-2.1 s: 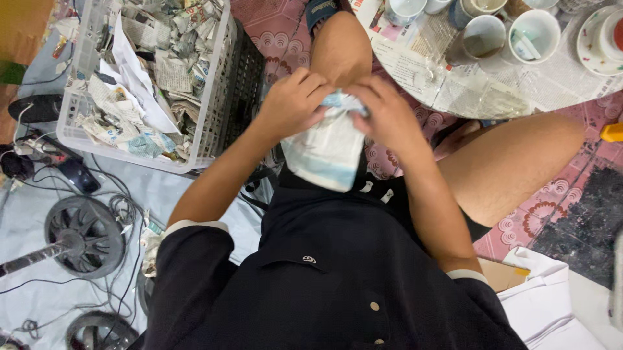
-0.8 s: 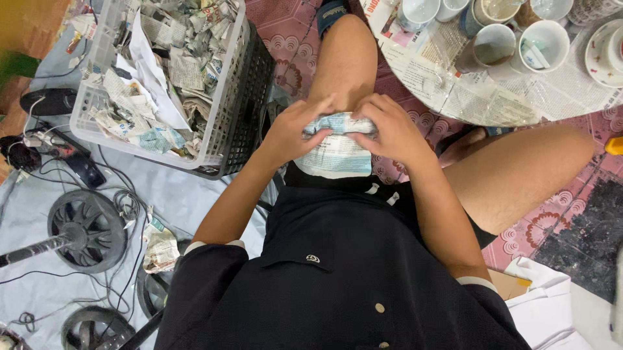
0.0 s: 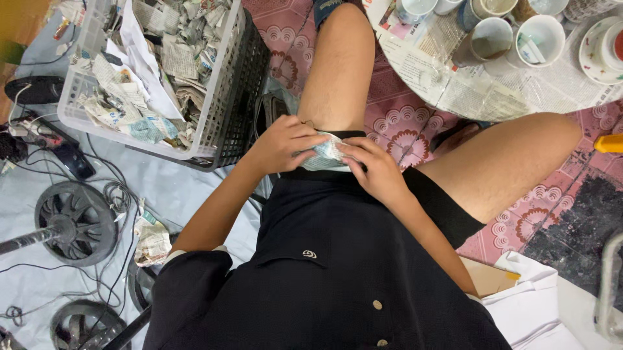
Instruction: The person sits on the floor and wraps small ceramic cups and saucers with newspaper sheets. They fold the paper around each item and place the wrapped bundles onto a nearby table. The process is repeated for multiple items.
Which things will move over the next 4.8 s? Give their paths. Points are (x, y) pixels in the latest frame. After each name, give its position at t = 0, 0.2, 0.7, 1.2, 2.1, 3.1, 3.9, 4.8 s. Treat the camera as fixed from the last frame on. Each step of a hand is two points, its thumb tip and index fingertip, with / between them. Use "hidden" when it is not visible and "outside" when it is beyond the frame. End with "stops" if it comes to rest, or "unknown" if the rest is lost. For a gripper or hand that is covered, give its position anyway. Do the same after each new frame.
newspaper-wrapped oblong item: (327, 152) (335, 157) (328, 172) (321, 172) (436, 142) (557, 11) outside outside
left hand: (312, 157)/(327, 139) (317, 166)/(328, 155) (310, 181)/(316, 177) (309, 180)/(316, 170) (409, 145)/(421, 132) (528, 13)/(529, 13) outside outside
right hand: (343, 161)/(339, 145) (342, 171)/(345, 150) (346, 187)/(350, 168) (349, 182)/(349, 176) (444, 153)/(450, 152) (545, 70)/(566, 53) outside outside

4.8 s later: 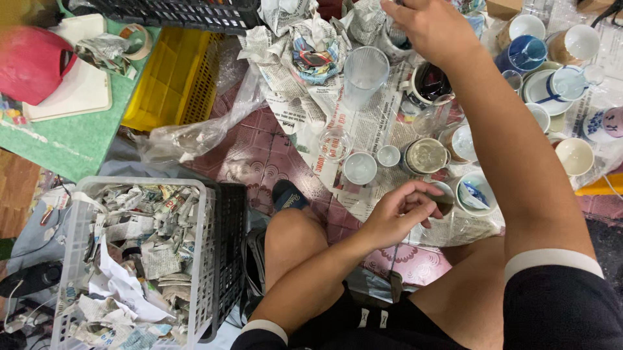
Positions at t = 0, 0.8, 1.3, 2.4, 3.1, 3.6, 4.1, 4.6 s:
newspaper-wrapped oblong item: (398, 33) (404, 133) hidden hidden hidden hidden hidden hidden
newspaper sheet with blue column: hidden hidden hidden (153, 290) (317, 321) (401, 301) (386, 292) (374, 301)
left hand: (430, 206)/(438, 194) (343, 240)/(337, 191) (247, 338)/(247, 327) (166, 291)/(165, 293) outside/(296, 333) (373, 310)/(367, 304) (339, 269)/(341, 272) (341, 268)/(339, 274)
right hand: (400, 25)/(392, 8) (358, 221)/(340, 188) outside outside (334, 307)/(327, 293) (432, 297)/(424, 299) (423, 318)/(423, 318) (402, 344)/outside

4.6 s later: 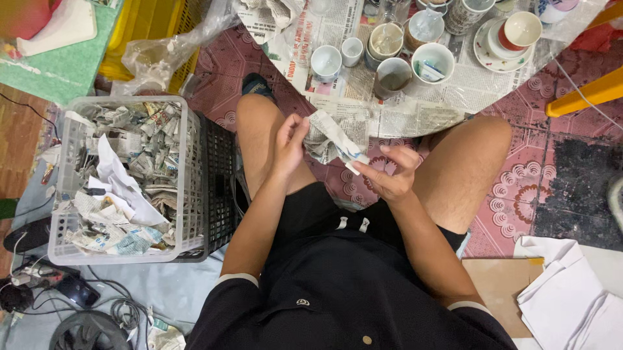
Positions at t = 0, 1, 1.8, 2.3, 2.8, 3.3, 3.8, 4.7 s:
small white ceramic cup: (326, 62) (326, 62) (326, 62) (326, 62) (326, 62) (326, 62) (326, 62) (320, 74)
newspaper sheet with blue column: (334, 139) (335, 158) (347, 157) (346, 146) (343, 130) (297, 151) (295, 158) (292, 146)
left hand: (306, 122)/(306, 131) (317, 125)/(314, 121) (344, 155)/(349, 149) (337, 141)/(338, 144) (304, 127)/(311, 122) (228, 143)/(231, 140) (307, 173)/(299, 144) (307, 165)/(300, 135)
right hand: (358, 169)/(357, 164) (359, 152)/(357, 141) (340, 165)/(353, 133) (348, 156)/(357, 130) (379, 138)/(385, 123) (351, 151)/(353, 143) (335, 152)/(344, 130) (311, 99)/(311, 93)

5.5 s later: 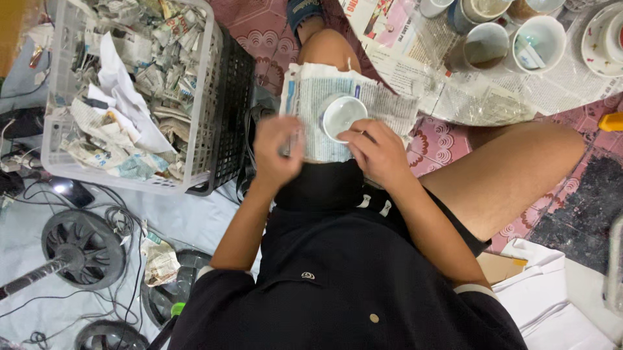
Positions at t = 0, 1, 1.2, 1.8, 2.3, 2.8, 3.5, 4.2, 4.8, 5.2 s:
small white ceramic cup: (345, 119) (333, 126) (326, 122) hidden hidden hidden hidden hidden hidden hidden
newspaper sheet with blue column: (346, 107) (359, 125) (353, 122) (320, 134) (329, 142) (322, 140) (320, 140) (325, 134) (321, 130) (319, 127)
left hand: (301, 139)/(298, 128) (334, 154)/(327, 132) (331, 150)/(319, 130) (310, 135)/(313, 111) (317, 126)/(336, 107) (311, 120)/(331, 100) (306, 131)/(313, 97) (322, 150)/(312, 121) (324, 140)/(317, 135) (323, 144)/(317, 133)
right hand: (347, 145)/(342, 136) (383, 120)/(416, 95) (381, 114)/(379, 109) (336, 148)/(323, 137) (360, 152)/(363, 125) (335, 163)/(336, 148) (337, 163)/(324, 128) (332, 149)/(330, 123) (337, 162)/(328, 133) (340, 146)/(330, 130)

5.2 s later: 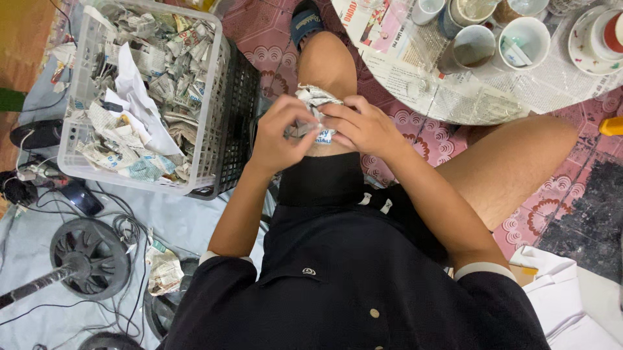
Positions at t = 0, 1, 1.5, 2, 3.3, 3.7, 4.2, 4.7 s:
newspaper sheet with blue column: (314, 115) outside outside hidden outside stops
folded newspaper piece with blue lettering: hidden hidden hidden hidden hidden hidden (176, 69) (194, 100)
left hand: (318, 130)/(312, 119) outside outside unknown
right hand: (336, 137)/(325, 120) (386, 96)/(414, 49) (390, 82)/(412, 34) (380, 82)/(393, 42) (245, 160)/(231, 142) (246, 155)/(234, 137) (241, 157)/(229, 140) (243, 159)/(235, 139)

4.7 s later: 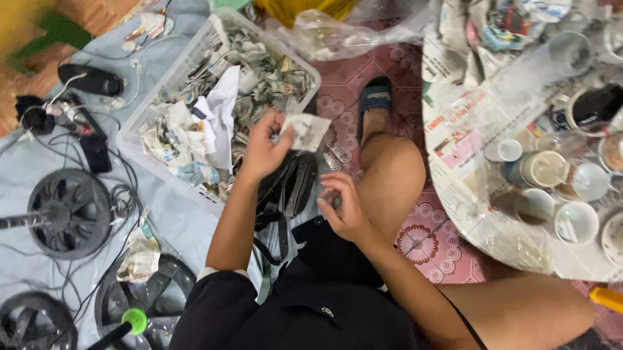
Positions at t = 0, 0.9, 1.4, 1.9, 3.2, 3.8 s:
folded newspaper piece with blue lettering: (305, 131) (475, 257) (462, 250) (462, 251) (473, 240) (498, 258)
left hand: (291, 129)/(282, 130) (460, 248)/(464, 244) (444, 235)/(454, 232) (454, 227)/(453, 228) (461, 253)/(466, 236) (452, 276)/(479, 256)
right hand: (321, 201)/(326, 182) (458, 264)/(502, 250) (457, 269)/(493, 249) (459, 271)/(490, 246) (496, 252)/(491, 259) (536, 270)/(525, 267)

